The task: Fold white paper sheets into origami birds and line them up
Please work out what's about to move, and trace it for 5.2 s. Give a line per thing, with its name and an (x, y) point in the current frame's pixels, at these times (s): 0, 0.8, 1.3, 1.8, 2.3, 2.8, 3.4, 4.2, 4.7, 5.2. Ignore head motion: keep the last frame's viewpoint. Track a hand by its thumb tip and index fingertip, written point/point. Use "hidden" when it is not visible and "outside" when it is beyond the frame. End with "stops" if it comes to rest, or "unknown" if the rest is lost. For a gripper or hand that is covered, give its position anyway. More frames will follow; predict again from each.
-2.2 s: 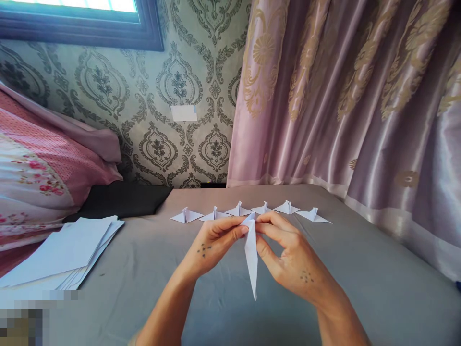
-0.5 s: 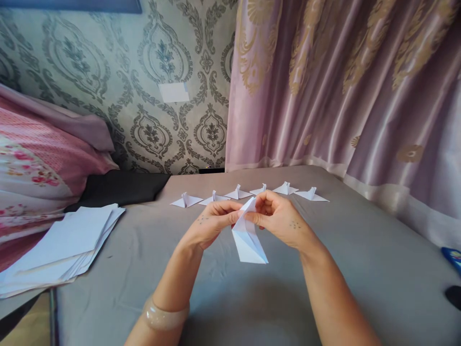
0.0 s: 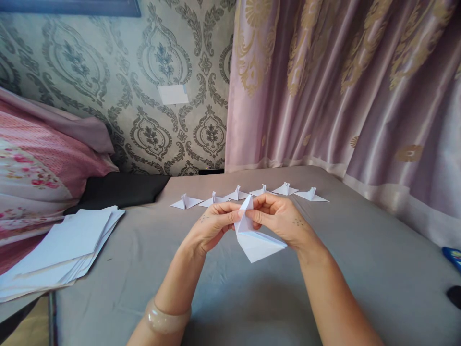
partly folded white origami paper: (253, 235) (241, 210) (216, 196) (222, 193) (225, 192) (237, 194) (246, 193) (247, 198) stops
left hand: (245, 213)/(249, 214) (233, 193)/(235, 193) (214, 186)/(213, 191) (211, 185)/(214, 184) (214, 190)/(217, 187) (224, 197)/(229, 193) (244, 203)/(246, 200) (244, 203)/(243, 204) (247, 204)/(245, 203) (248, 204)/(245, 204)
right hand: (246, 211)/(249, 210) (267, 188)/(260, 187) (237, 226)/(229, 212) (246, 212)/(237, 203) (244, 209)/(239, 202) (244, 211)/(230, 201) (244, 213)/(244, 191) (250, 207)/(244, 201) (256, 203)/(247, 193) (256, 202)/(246, 196)

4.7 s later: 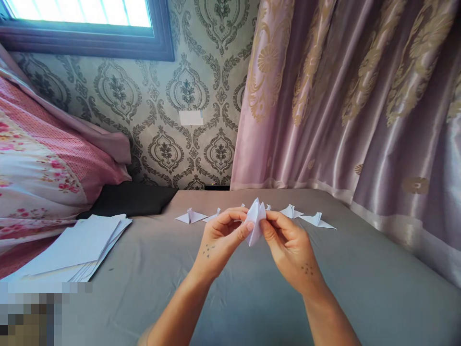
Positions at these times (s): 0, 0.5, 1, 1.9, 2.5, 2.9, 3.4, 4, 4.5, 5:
partly folded white origami paper: (255, 220) (255, 218) (252, 216) (245, 220) (249, 218) (245, 213) (260, 212) (266, 220) (254, 224) (249, 214)
left hand: (253, 224)/(252, 223) (254, 224)/(251, 224) (253, 221)/(247, 218) (256, 226)/(257, 225) (241, 211)/(237, 211) (237, 209)/(236, 208) (255, 221)/(255, 229) (259, 231)/(261, 222) (246, 216)/(251, 217) (255, 225)/(255, 213)
right hand: (261, 224)/(253, 213) (262, 222)/(252, 216) (254, 228)/(251, 218) (255, 230)/(255, 219) (262, 216)/(260, 213) (255, 222)/(252, 214) (272, 212)/(268, 210) (274, 219)/(270, 222) (258, 228)/(255, 228) (255, 229)/(245, 216)

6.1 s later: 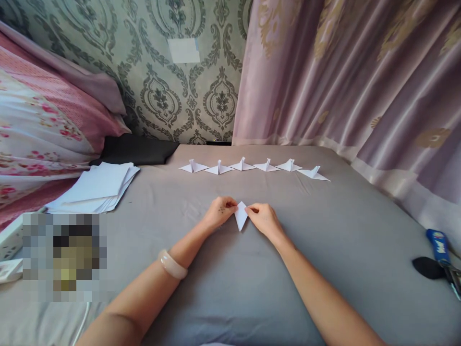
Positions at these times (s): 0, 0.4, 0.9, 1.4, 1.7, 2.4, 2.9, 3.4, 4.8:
left hand: (237, 208)/(238, 209) (229, 214)/(238, 211) (232, 213)/(237, 211) (235, 208)/(237, 212) (234, 207)/(235, 211) (234, 211)/(236, 213) (233, 208)/(235, 214) (233, 208)/(235, 213) (236, 209)/(233, 218)
right hand: (247, 209)/(244, 211) (252, 214)/(244, 213) (250, 214)/(245, 213) (249, 211)/(246, 212) (249, 209)/(247, 213) (249, 213)/(245, 214) (250, 209)/(247, 213) (249, 209)/(247, 213) (257, 219)/(248, 213)

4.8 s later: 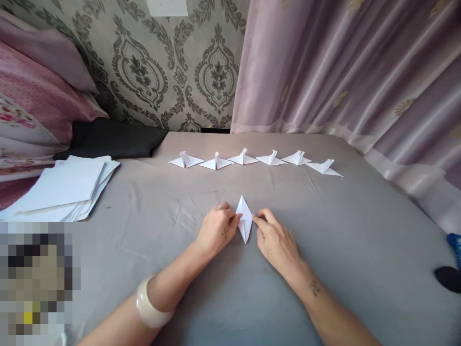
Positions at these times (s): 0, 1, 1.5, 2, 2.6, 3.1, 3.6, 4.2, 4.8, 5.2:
partly folded white origami paper: (244, 219) (254, 215) (243, 210) (248, 219) (251, 224) stops
left hand: (238, 216)/(235, 226) (256, 221)/(248, 206) (242, 211)/(245, 212) (237, 208)/(241, 209) (245, 232)/(247, 224) (245, 235)/(248, 224) (246, 220)/(245, 226) (246, 222)/(245, 227) (244, 219)/(243, 225) (244, 220)/(242, 223)
right hand: (263, 227)/(251, 218) (259, 215)/(255, 214) (261, 213)/(267, 199) (265, 218)/(250, 213) (263, 235)/(253, 227) (263, 231)/(255, 228) (262, 223)/(258, 231) (261, 224)/(257, 229) (259, 221)/(259, 229) (258, 220)/(259, 230)

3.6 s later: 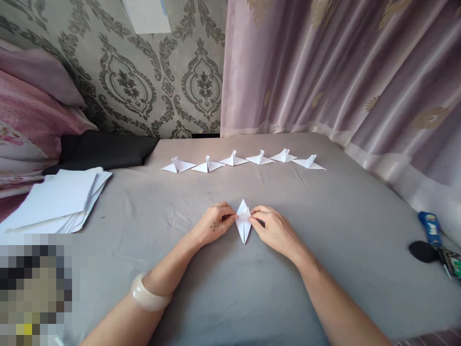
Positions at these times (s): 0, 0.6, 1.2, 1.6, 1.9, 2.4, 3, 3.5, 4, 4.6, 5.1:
partly folded white origami paper: (243, 221) (244, 221) (244, 221) (244, 221) (244, 221) (244, 218) (244, 222) (244, 222) (247, 221) (241, 205) (239, 205)
left hand: (238, 216)/(237, 222) (238, 219)/(238, 223) (237, 216)/(236, 221) (236, 217)/(235, 220) (236, 217)/(234, 219) (239, 229)/(244, 229) (237, 218)/(237, 226) (237, 221)/(239, 219) (246, 217)/(239, 216) (240, 210)/(239, 208) (239, 207)/(238, 204)
right hand: (253, 217)/(250, 226) (252, 219)/(249, 224) (251, 216)/(251, 224) (250, 215)/(251, 225) (250, 215)/(252, 223) (251, 219)/(244, 220) (261, 224)/(253, 228) (249, 220)/(248, 220) (248, 213)/(251, 204) (255, 213)/(257, 204) (256, 215)/(252, 211)

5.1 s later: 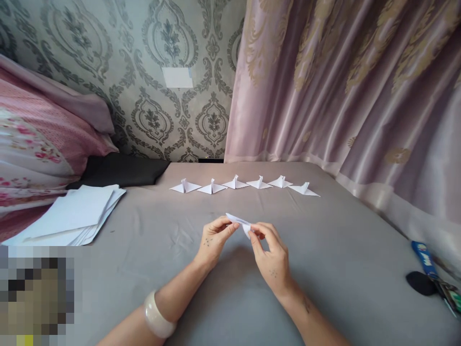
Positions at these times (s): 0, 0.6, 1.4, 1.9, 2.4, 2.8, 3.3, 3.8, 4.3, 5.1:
partly folded white origami paper: (240, 223) (240, 222) (248, 232) (244, 233) (246, 234) (246, 237) (241, 235) (239, 231) (247, 242) (249, 251)
left hand: (239, 225)/(239, 223) (240, 224)/(240, 224) (245, 240)/(247, 226) (244, 231)/(243, 232) (248, 233)/(240, 236) (248, 233)/(249, 229) (243, 227)/(243, 231) (241, 225)/(246, 233) (255, 240)/(253, 250) (258, 249)/(258, 259)
right hand: (254, 233)/(251, 229) (254, 235)/(248, 222) (255, 227)/(247, 226) (252, 228)/(243, 229) (246, 234)/(243, 232) (247, 233)/(244, 235) (243, 235)/(243, 241) (234, 248)/(230, 254) (250, 232)/(250, 232) (259, 226)/(258, 229)

